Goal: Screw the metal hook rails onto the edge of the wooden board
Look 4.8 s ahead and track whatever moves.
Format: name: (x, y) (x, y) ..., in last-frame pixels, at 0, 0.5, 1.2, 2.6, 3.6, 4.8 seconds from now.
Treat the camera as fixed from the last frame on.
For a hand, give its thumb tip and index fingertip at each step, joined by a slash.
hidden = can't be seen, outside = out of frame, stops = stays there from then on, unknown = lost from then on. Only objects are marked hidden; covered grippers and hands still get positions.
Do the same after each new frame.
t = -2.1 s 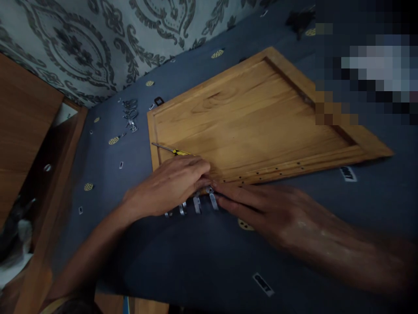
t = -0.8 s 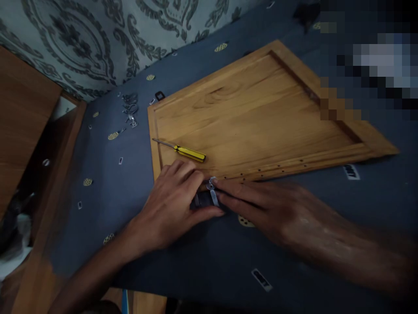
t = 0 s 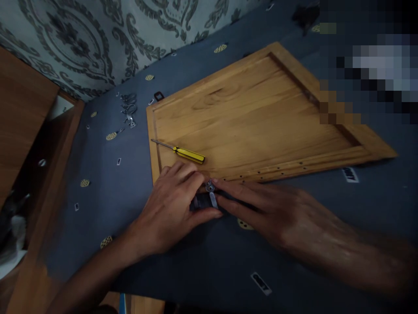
yellow and black screwdriver: (180, 151) (180, 151) (180, 151) (159, 144) (169, 187) hidden
silver metal hook rail: (201, 195) (196, 194) (198, 196) (186, 195) (193, 194) (190, 193)
left hand: (226, 204)/(206, 192) (203, 203)/(203, 188) (210, 210)/(208, 191) (167, 152)/(162, 138) (192, 190)/(178, 189) unknown
right hand: (244, 204)/(212, 199) (250, 203)/(210, 199) (250, 206)/(209, 200) (245, 199)/(212, 201) (254, 202)/(211, 207) (244, 201)/(210, 203)

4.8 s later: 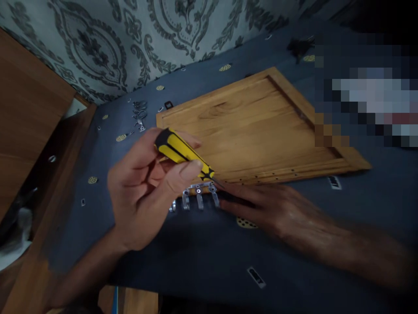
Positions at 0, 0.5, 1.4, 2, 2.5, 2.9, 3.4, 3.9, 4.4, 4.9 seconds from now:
yellow and black screwdriver: (189, 158) (192, 161) (194, 162) (198, 164) (204, 167) (201, 174) (196, 175) (193, 172) stops
left hand: (197, 152)/(204, 148) (198, 163)/(195, 154) (202, 165)/(200, 156) (206, 167)/(208, 161) (200, 172)/(219, 129) (205, 176)/(221, 144) (201, 178)/(204, 147) (195, 177)/(202, 142) (197, 177)/(207, 138) (198, 176)/(201, 134)
right hand: (243, 203)/(213, 203) (243, 205)/(213, 205) (246, 203)/(213, 204) (249, 205)/(215, 203) (249, 206)/(214, 203) (247, 206)/(214, 203) (250, 203)/(214, 203) (250, 204)/(215, 205) (253, 205)/(217, 204) (249, 204)/(215, 203)

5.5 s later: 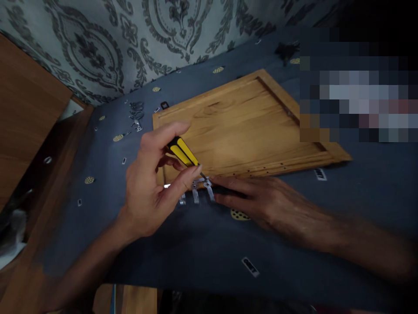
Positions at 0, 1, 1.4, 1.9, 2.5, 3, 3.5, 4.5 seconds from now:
yellow and black screwdriver: (188, 158) (186, 157) (181, 156) (188, 160) (187, 157) (187, 159) (186, 158) (177, 155)
left hand: (197, 168)/(197, 123) (189, 166)/(192, 123) (180, 162)/(190, 118) (188, 168)/(203, 127) (187, 165)/(199, 119) (191, 167)/(196, 125) (194, 167)/(196, 127) (184, 152)/(171, 142)

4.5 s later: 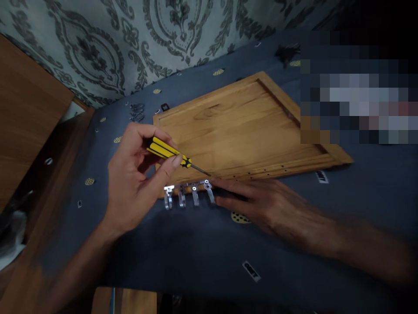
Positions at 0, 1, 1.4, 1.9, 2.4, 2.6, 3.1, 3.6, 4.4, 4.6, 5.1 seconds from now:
yellow and black screwdriver: (176, 157) (181, 162) (175, 161) (167, 146) (172, 153) (174, 156) stops
silver metal hook rail: (189, 192) (188, 192) (188, 192) (187, 194) (188, 193) (186, 195) (193, 191) (206, 190) stops
left hand: (183, 154)/(171, 144) (187, 169)/(186, 135) (180, 162)/(180, 128) (164, 143)/(157, 136) (170, 151)/(166, 150) (172, 152)/(169, 154) (207, 196)/(201, 166) (213, 204)/(212, 169) (211, 204)/(207, 161) stops
right hand: (244, 201)/(209, 202) (245, 201)/(209, 201) (242, 199)/(209, 201) (238, 207)/(214, 204) (235, 207)/(213, 203) (237, 207)/(211, 203) (240, 200)/(211, 202) (240, 200)/(214, 204) (237, 198)/(215, 205) stops

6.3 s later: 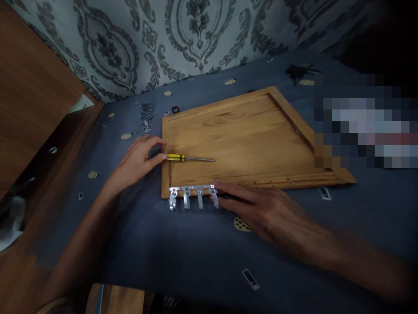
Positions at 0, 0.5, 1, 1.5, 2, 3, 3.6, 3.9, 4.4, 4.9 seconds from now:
yellow and black screwdriver: (185, 158) (183, 157) (180, 145) (206, 164) (210, 167) (237, 161) (224, 161) (224, 162) (220, 163) (219, 161)
silver metal hook rail: (193, 194) (193, 193) (193, 194) (194, 194) (194, 195) (203, 195) (199, 194) stops
left hand: (168, 154)/(167, 147) (168, 160)/(167, 153) (165, 139)/(157, 139) (175, 155)/(180, 135) (183, 164)/(188, 143) (225, 169)/(268, 139) (219, 170)/(234, 133) (218, 170)/(241, 135) (215, 169)/(238, 133) (215, 168)/(229, 134)

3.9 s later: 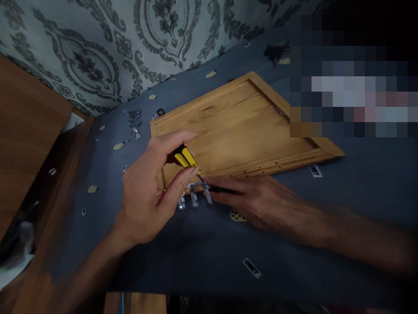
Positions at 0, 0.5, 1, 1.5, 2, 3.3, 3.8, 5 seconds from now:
yellow and black screwdriver: (189, 162) (187, 163) (186, 162) (181, 160) (186, 161) (185, 162) (183, 164) (181, 163)
left hand: (195, 168)/(202, 133) (192, 167)/(200, 132) (193, 167)/(194, 133) (181, 164)/(189, 129) (189, 166)/(189, 135) (187, 168)/(193, 132) (187, 171)/(193, 135) (185, 170)/(189, 133)

